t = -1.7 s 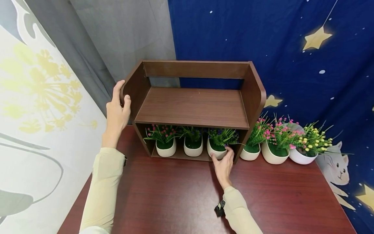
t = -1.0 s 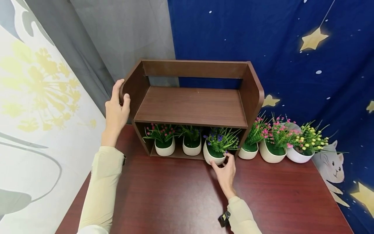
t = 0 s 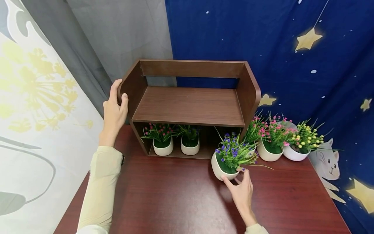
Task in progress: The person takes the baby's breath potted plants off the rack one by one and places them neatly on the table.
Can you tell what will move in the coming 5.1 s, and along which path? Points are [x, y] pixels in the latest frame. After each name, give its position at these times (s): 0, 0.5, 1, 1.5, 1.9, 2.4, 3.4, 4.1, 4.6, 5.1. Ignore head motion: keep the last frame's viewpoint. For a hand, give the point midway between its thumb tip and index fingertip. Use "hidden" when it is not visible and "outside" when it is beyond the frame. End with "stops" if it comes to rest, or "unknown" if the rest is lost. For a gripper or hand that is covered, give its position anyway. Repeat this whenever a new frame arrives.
purple-flowered plant in round white pot: [228, 161] [246, 169] [264, 173] [282, 175] [302, 175] [309, 174] [316, 175] stops
right hand: [227, 174] [243, 185] [262, 188] [280, 190] [299, 191] [307, 188] [315, 189] [322, 199] [283, 192] [249, 180]

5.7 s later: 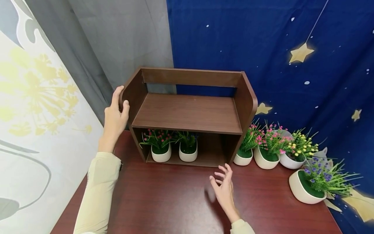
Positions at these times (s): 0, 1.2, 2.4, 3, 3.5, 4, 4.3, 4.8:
purple-flowered plant in white "Life" pot: [188, 147] [188, 147] [188, 146] [195, 155] [206, 167] [234, 184] [250, 184] [273, 180]
right hand: [215, 171] [187, 154] [186, 152] [193, 163] [205, 177] [234, 195] [250, 195] [272, 192]

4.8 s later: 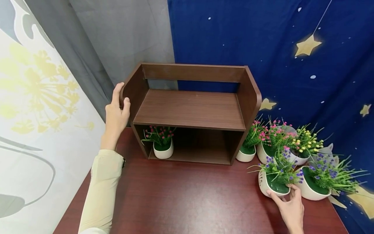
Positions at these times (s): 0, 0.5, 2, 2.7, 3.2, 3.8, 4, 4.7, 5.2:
purple-flowered plant in white "Life" pot: [276, 177] [282, 177] [285, 179] stops
right hand: [275, 189] [282, 188] [285, 189] stops

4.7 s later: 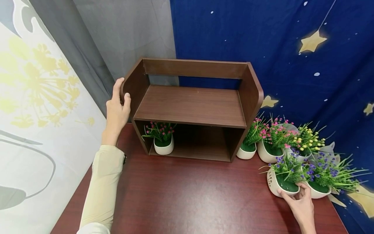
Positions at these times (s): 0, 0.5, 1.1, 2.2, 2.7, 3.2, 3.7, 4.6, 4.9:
right hand: [285, 187] [285, 187] [293, 186] [288, 193] [281, 196] [278, 194] [270, 191] [243, 184] [234, 182]

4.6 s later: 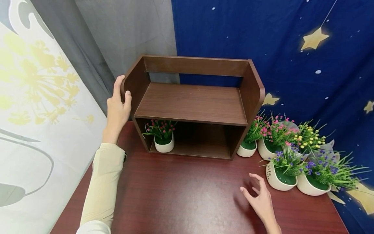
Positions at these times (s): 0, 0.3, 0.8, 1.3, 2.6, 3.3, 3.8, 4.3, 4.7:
right hand: [243, 182] [234, 180] [220, 176] [211, 173] [199, 164] [194, 162] [189, 160] [184, 157] [181, 156]

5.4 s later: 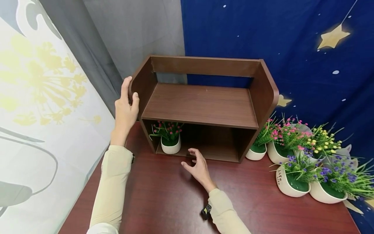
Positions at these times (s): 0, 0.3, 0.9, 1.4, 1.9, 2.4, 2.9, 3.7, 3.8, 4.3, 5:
pink-flowered plant in white pot: [170, 138] [170, 138] [170, 138] [170, 138] [170, 138] [171, 137] [171, 137] [178, 146] [179, 147] [187, 153] [198, 161]
right hand: [182, 157] [179, 156] [172, 150] [170, 148] [169, 147] [170, 143] [171, 143] [177, 152] [178, 154] [187, 160] [198, 170]

